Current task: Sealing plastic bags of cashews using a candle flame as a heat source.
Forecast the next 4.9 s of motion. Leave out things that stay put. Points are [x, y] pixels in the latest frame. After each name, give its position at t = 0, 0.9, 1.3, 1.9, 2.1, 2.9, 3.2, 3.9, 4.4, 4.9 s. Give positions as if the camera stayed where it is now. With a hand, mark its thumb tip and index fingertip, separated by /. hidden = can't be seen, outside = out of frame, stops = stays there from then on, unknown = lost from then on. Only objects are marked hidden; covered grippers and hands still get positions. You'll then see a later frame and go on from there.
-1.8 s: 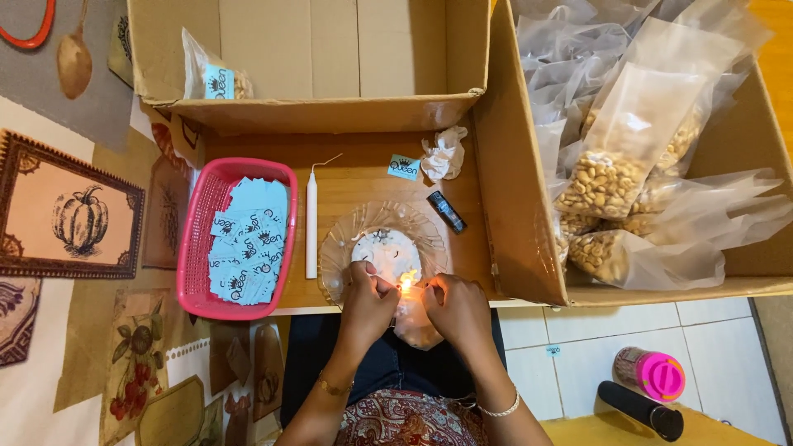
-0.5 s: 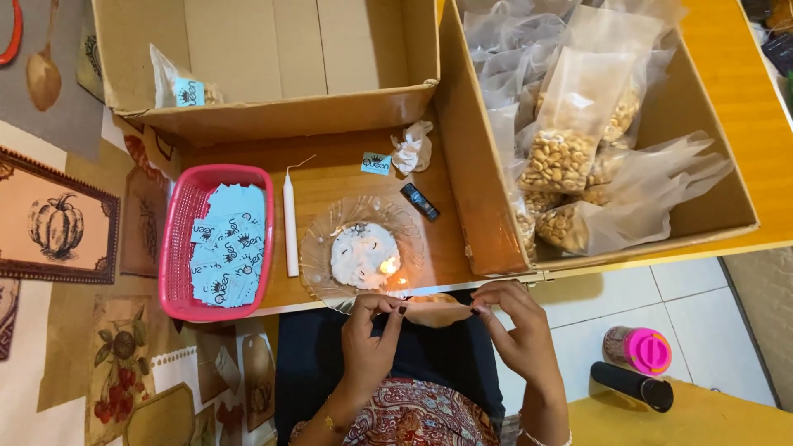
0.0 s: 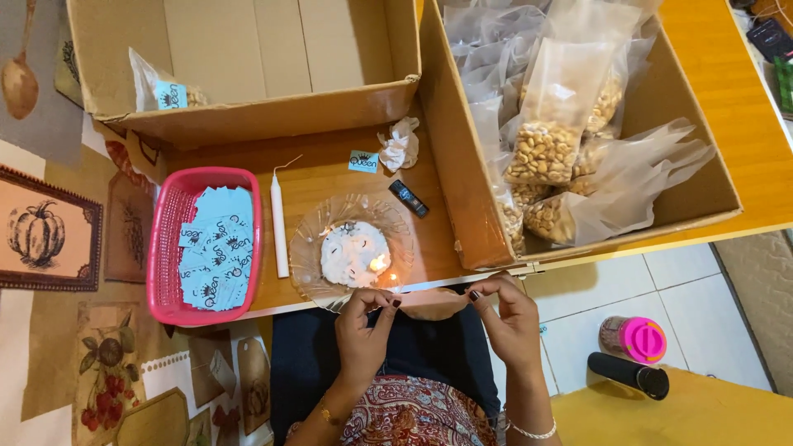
left hand: [394, 301]/[387, 306] [391, 302]/[389, 293] [385, 303]/[386, 299] [388, 313]/[388, 291] [418, 311]/[418, 292] [441, 312]/[443, 312] [441, 323]/[441, 321] [437, 326]/[434, 330] [432, 331]/[431, 334] [433, 327]/[434, 315]
right hand: [474, 292]/[471, 291] [457, 297]/[457, 285] [460, 290]/[456, 287] [455, 294]/[451, 290] [452, 297]/[448, 292] [453, 312]/[451, 306] [455, 311]/[456, 310] [451, 322]/[447, 303] [502, 298]/[492, 287] [448, 322]/[449, 317]

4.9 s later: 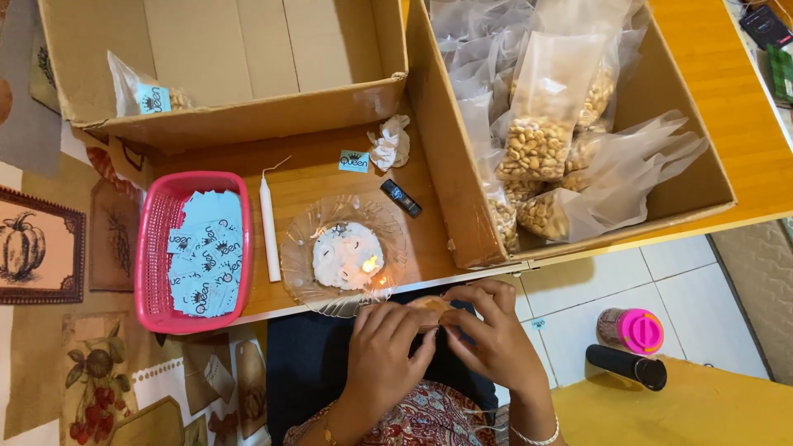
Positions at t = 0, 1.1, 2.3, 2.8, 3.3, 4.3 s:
left hand: [430, 330]/[430, 318] [415, 328]/[418, 330] [405, 344]/[404, 315] [417, 330]/[412, 335] [414, 338]/[410, 344] [413, 315]/[412, 283]
right hand: [445, 325]/[446, 320] [450, 330]/[454, 322] [452, 328]/[453, 322] [429, 330]/[430, 326] [466, 311]/[465, 307] [478, 317]/[468, 313]

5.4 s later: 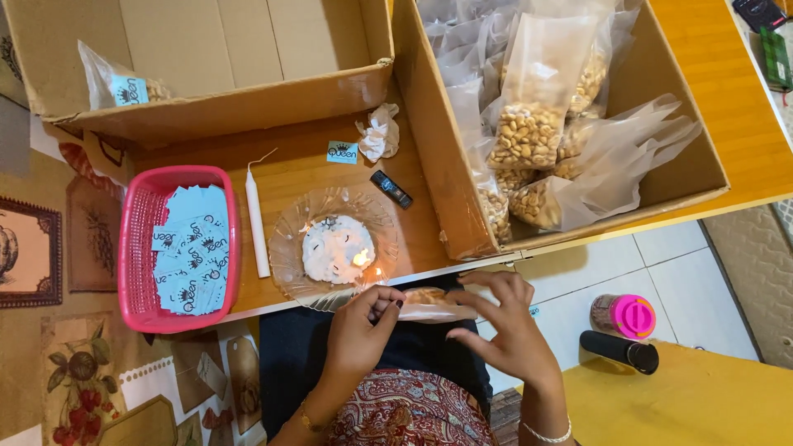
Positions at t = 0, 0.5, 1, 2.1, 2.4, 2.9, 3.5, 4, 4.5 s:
clear plastic bag of cashews with blue label: [428, 305] [419, 303] [420, 302] [422, 301] [421, 327] [418, 322] [418, 305] [422, 312] [422, 310]
left hand: [392, 305]/[404, 303] [391, 306]/[400, 300] [421, 320]/[420, 311] [409, 318]/[408, 318] [399, 322]/[395, 327] [342, 310]/[340, 310] [421, 325]/[419, 321] [409, 329]/[407, 337] [415, 327]/[411, 335]
right hand: [447, 335]/[447, 299] [428, 321]/[428, 312] [431, 321]/[431, 302] [424, 323]/[430, 319] [436, 332]/[432, 329] [435, 332]/[436, 330] [429, 325]/[427, 319] [457, 304]/[457, 307] [438, 312]/[438, 311]

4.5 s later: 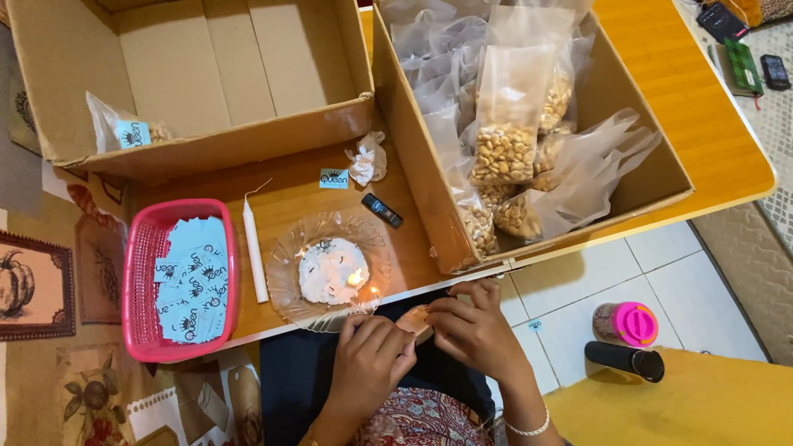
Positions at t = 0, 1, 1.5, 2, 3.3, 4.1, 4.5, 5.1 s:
right hand: [430, 323]/[430, 321] [454, 325]/[436, 309] [470, 301]/[467, 299] [446, 315]/[443, 311] [460, 311]/[457, 309] [439, 327]/[438, 322] [459, 316]/[450, 308] [438, 325]/[437, 318]

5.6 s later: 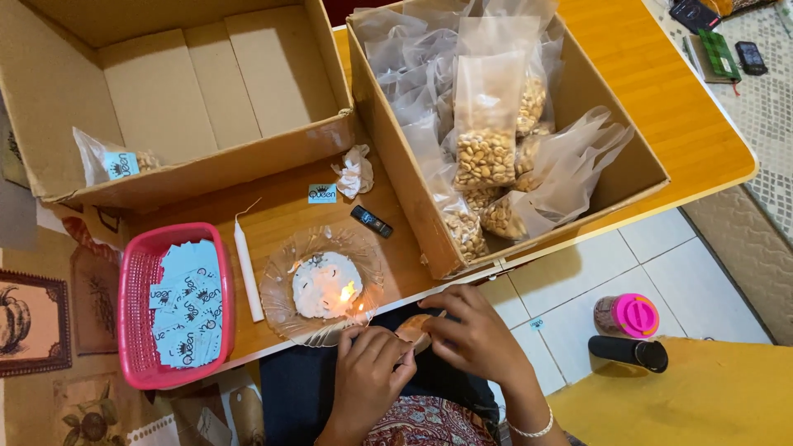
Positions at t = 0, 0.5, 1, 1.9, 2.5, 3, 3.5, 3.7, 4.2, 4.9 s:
clear plastic bag of cashews with blue label: [414, 330] [412, 329] [409, 329] [403, 333] [401, 332] [393, 324] [398, 333] [398, 333] [387, 337] [386, 327]
left hand: [410, 348]/[407, 352] [409, 350]/[406, 355] [404, 347]/[401, 350] [391, 347]/[388, 354] [388, 347]/[386, 354] [393, 342]/[393, 338] [382, 341]/[380, 346] [376, 345]/[375, 349] [352, 357]/[350, 346] [371, 332]/[371, 328]
right hand: [425, 331]/[427, 330] [424, 334]/[425, 330] [417, 332]/[419, 326] [444, 307]/[442, 305] [434, 321]/[425, 308] [399, 341]/[401, 334] [416, 343]/[416, 336] [416, 344]/[416, 335] [406, 345]/[408, 336] [398, 311]/[399, 306]

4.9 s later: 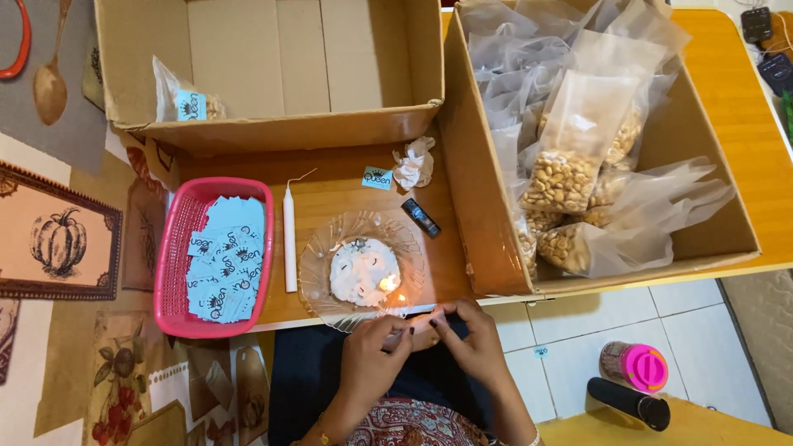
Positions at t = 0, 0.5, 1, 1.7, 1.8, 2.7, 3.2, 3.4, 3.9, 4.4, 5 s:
clear plastic bag of cashews with blue label: [421, 332] [410, 326] [404, 326] [400, 325] [405, 329] [409, 349] [415, 329] [429, 327] [439, 331] [433, 324] [426, 324]
left hand: [406, 334]/[407, 330] [394, 317]/[397, 316] [387, 318]/[389, 318] [383, 321]/[383, 322] [389, 324]/[392, 321] [380, 309]/[375, 316] [393, 324]/[399, 321] [412, 328]/[414, 326] [427, 335]/[427, 343] [430, 339]/[422, 332] [433, 339]/[432, 334]
right hand: [437, 319]/[437, 313] [426, 308]/[420, 309] [416, 304]/[415, 312] [416, 315]/[411, 314] [425, 319]/[419, 313] [410, 295]/[399, 302] [432, 311]/[428, 315] [448, 316]/[448, 319] [462, 337]/[458, 319] [450, 335]/[443, 331] [452, 328]/[449, 317]

